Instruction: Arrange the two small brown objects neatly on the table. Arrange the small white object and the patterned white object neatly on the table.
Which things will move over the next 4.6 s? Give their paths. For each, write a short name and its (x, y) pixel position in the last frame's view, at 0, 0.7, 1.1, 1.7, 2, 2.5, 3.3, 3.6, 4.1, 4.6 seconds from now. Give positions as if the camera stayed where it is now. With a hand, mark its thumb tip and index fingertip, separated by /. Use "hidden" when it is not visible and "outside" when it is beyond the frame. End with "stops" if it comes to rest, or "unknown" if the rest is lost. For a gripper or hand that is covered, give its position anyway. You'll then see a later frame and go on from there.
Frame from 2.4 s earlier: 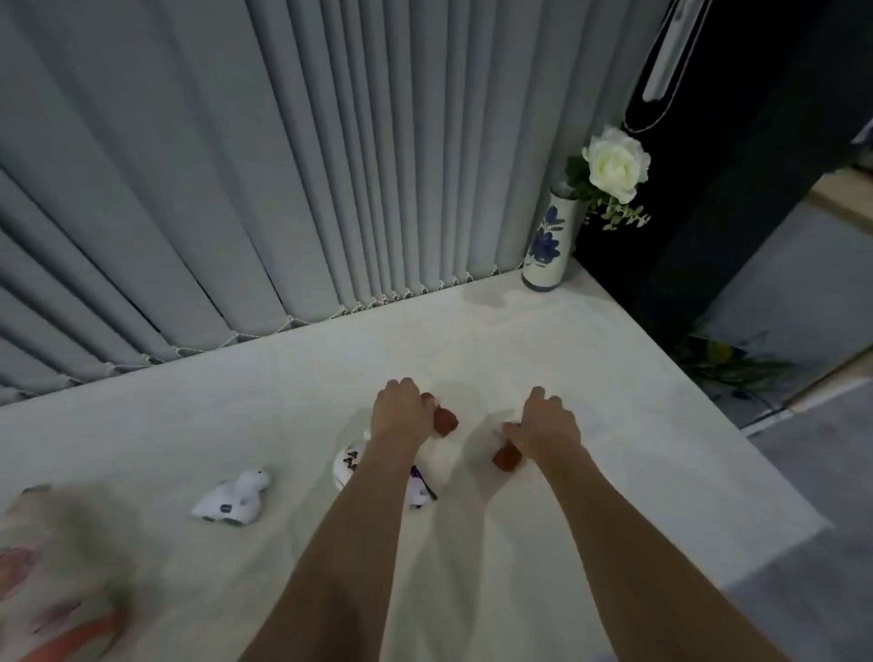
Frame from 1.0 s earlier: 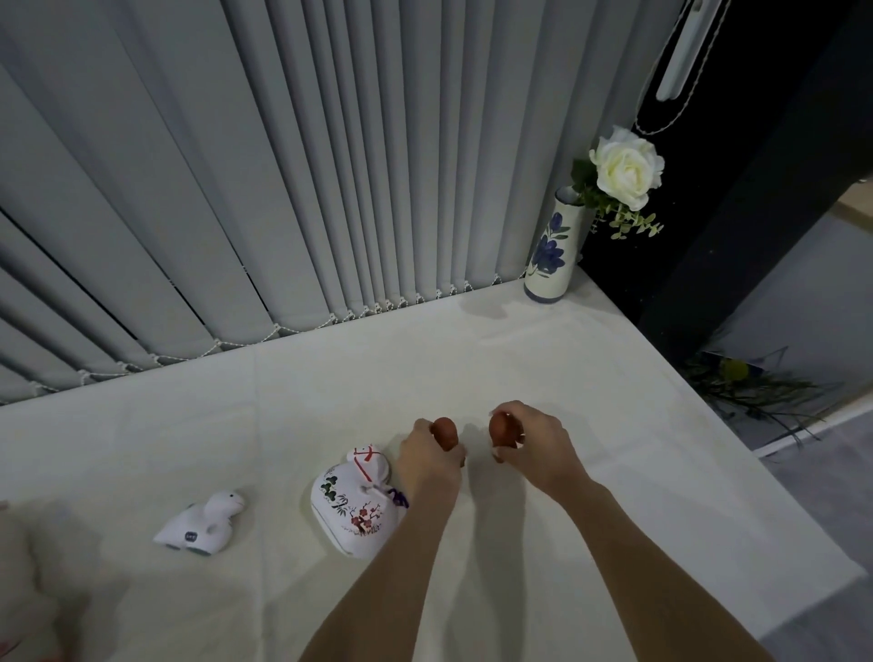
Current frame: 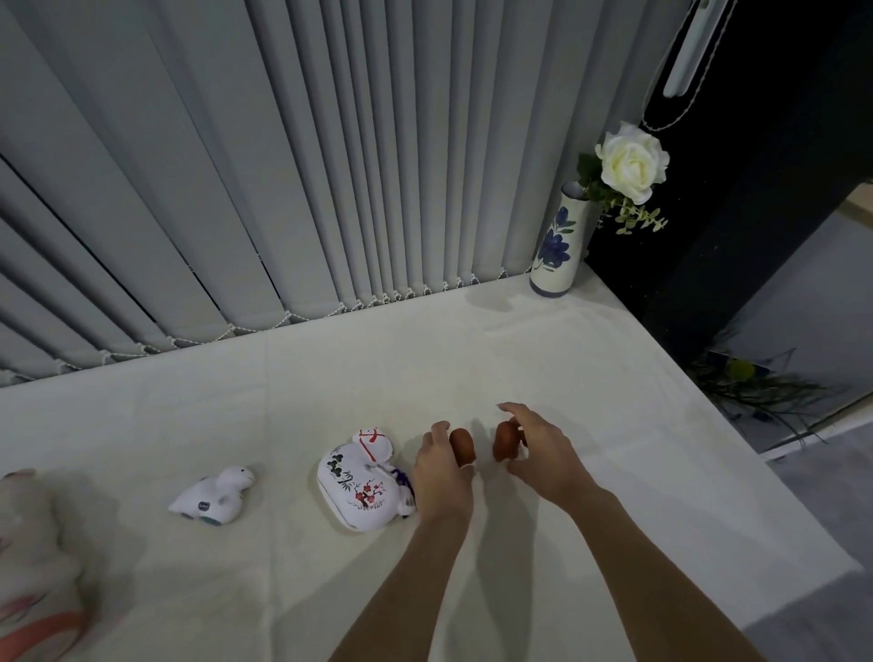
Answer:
small white animal figurine: (213, 497) (213, 497) (228, 478) (224, 504) (215, 519) (253, 516) (271, 512) (249, 519) stops
patterned white ceramic figurine: (363, 482) (360, 481) (361, 480) (338, 480) (322, 492) (343, 491) (361, 485) (377, 480) stops
left hand: (467, 465)/(447, 425) (295, 455)/(281, 413) (230, 470)/(215, 458) (242, 513)/(207, 490) (217, 545)/(206, 515) (259, 544)/(252, 515) (268, 538)/(279, 481) (244, 545)/(238, 466) outside outside/(16, 588)
right hand: (508, 462)/(499, 407) (359, 462)/(371, 424) (340, 470)/(374, 497) (304, 518)/(358, 449) (313, 549)/(327, 461) (360, 527)/(331, 459) (367, 529)/(342, 447) (290, 506)/(296, 430) (41, 575)/(87, 494) outside/(48, 566)

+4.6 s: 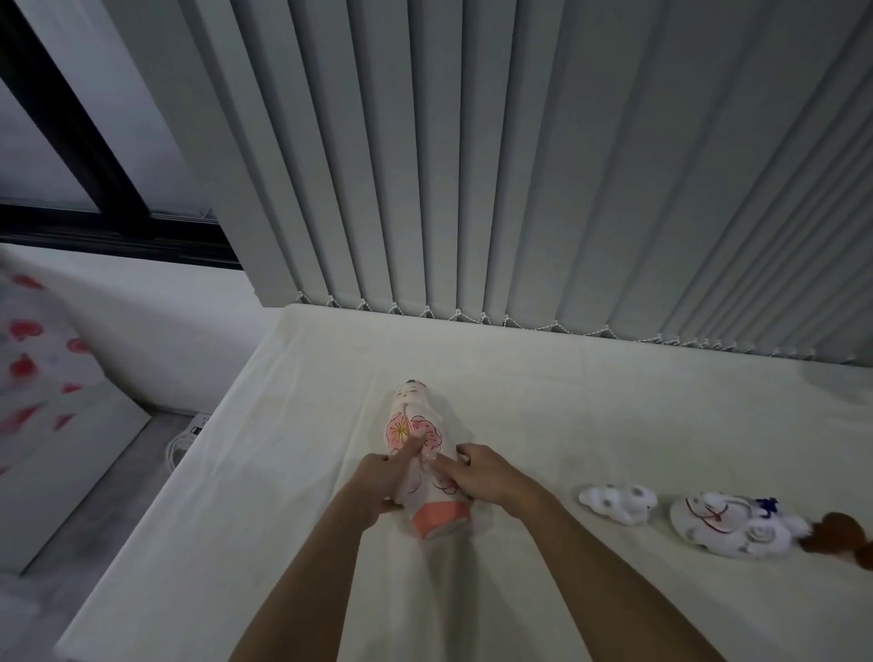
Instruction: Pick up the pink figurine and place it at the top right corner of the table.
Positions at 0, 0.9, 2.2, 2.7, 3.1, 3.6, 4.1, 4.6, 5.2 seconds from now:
pink doll figurine with flowers: (426, 460) (529, 427) (545, 455) (538, 438) (688, 358) outside outside outside outside
left hand: (425, 435)/(415, 466) (555, 480)/(503, 419) (561, 531)/(506, 433) (548, 507)/(522, 438) (686, 434)/(664, 352) outside outside outside outside/(811, 349)
right hand: (422, 455)/(441, 461) (515, 480)/(536, 417) (537, 503)/(558, 430) (530, 496)/(559, 425) (659, 432)/(706, 358) outside outside outside outside

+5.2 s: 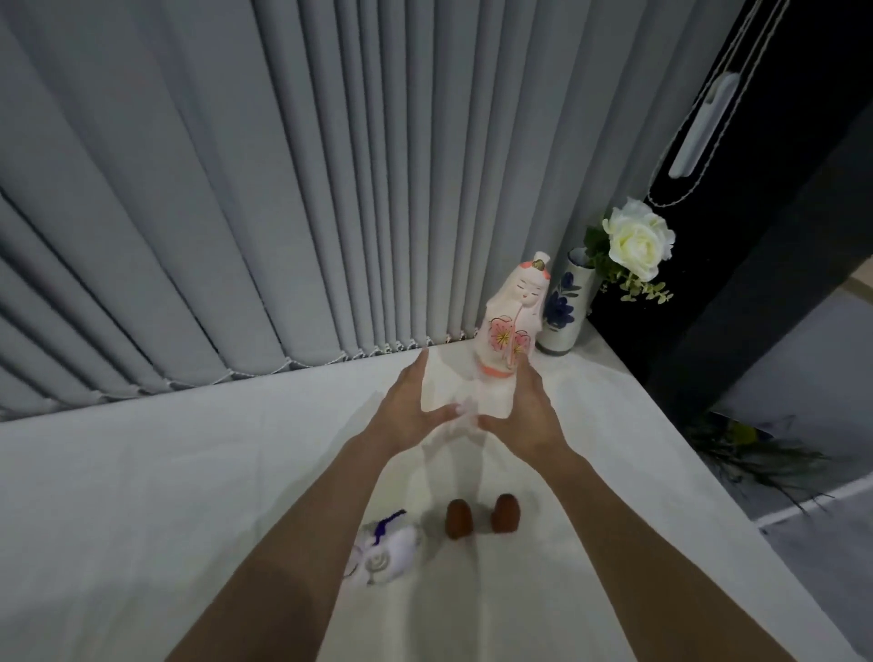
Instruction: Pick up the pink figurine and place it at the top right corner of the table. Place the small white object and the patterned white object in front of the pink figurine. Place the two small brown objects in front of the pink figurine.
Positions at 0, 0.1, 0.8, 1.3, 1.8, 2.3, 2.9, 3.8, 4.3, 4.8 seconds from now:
small brown figurine: (458, 519) (458, 519) (458, 519) (458, 519) (458, 519) (458, 519) (458, 519) (458, 521) (468, 499) (559, 354)
small brown figurine: (506, 513) (506, 513) (506, 513) (506, 513) (506, 513) (506, 513) (506, 513) (503, 517) (513, 497) (614, 367)
small white animal figurine: hidden hidden (274, 580) (279, 535) (449, 403) (493, 398) (482, 392) stops
patterned white ceramic figurine: (383, 551) (383, 551) (355, 555) (356, 537) (506, 414) (545, 406) (559, 407) stops
left hand: (466, 405)/(422, 346) (441, 426)/(401, 368) (276, 615)/(284, 554) (272, 557)/(285, 519) (442, 416)/(453, 392) (488, 408)/(497, 392) (470, 422)/(484, 363) (461, 556)/(461, 517) (470, 517)/(469, 508) (569, 372)/(561, 351)
right hand: (466, 412)/(511, 348) (446, 433)/(489, 366) (374, 585)/(354, 525) (387, 546)/(366, 505) (526, 435)/(513, 389) (562, 429)/(556, 391) (558, 439)/(550, 360) (517, 531)/(492, 491) (515, 513)/(502, 479) (611, 382)/(604, 351)

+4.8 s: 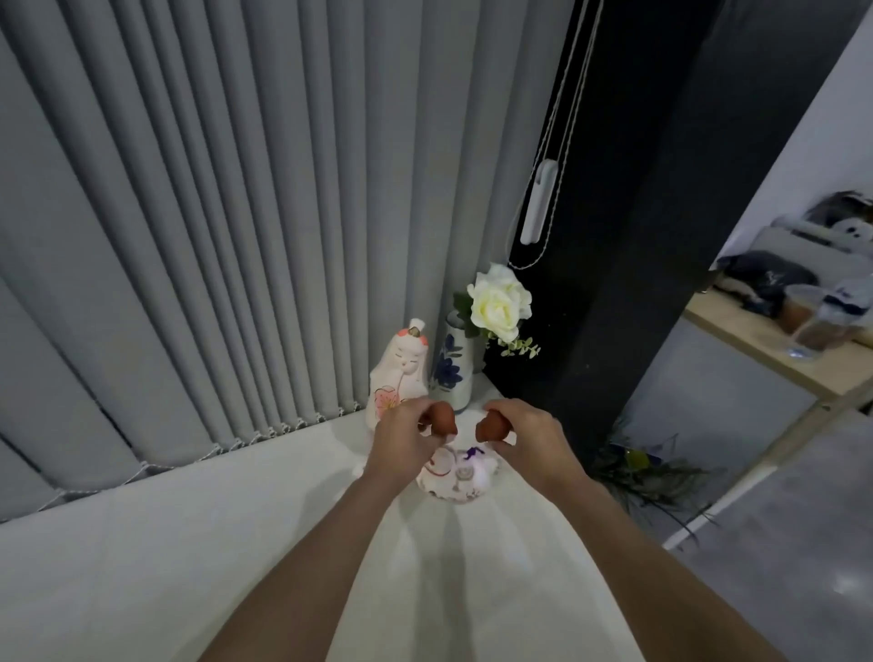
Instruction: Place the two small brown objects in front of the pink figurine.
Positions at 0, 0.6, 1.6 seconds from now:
small brown figurine: (441, 419) (470, 409) (467, 419)
left hand: (451, 436)/(443, 416) (470, 423)/(468, 405) (465, 435)/(469, 408)
right hand: (490, 442)/(481, 411) (501, 429)/(494, 404) (492, 432)/(485, 391)

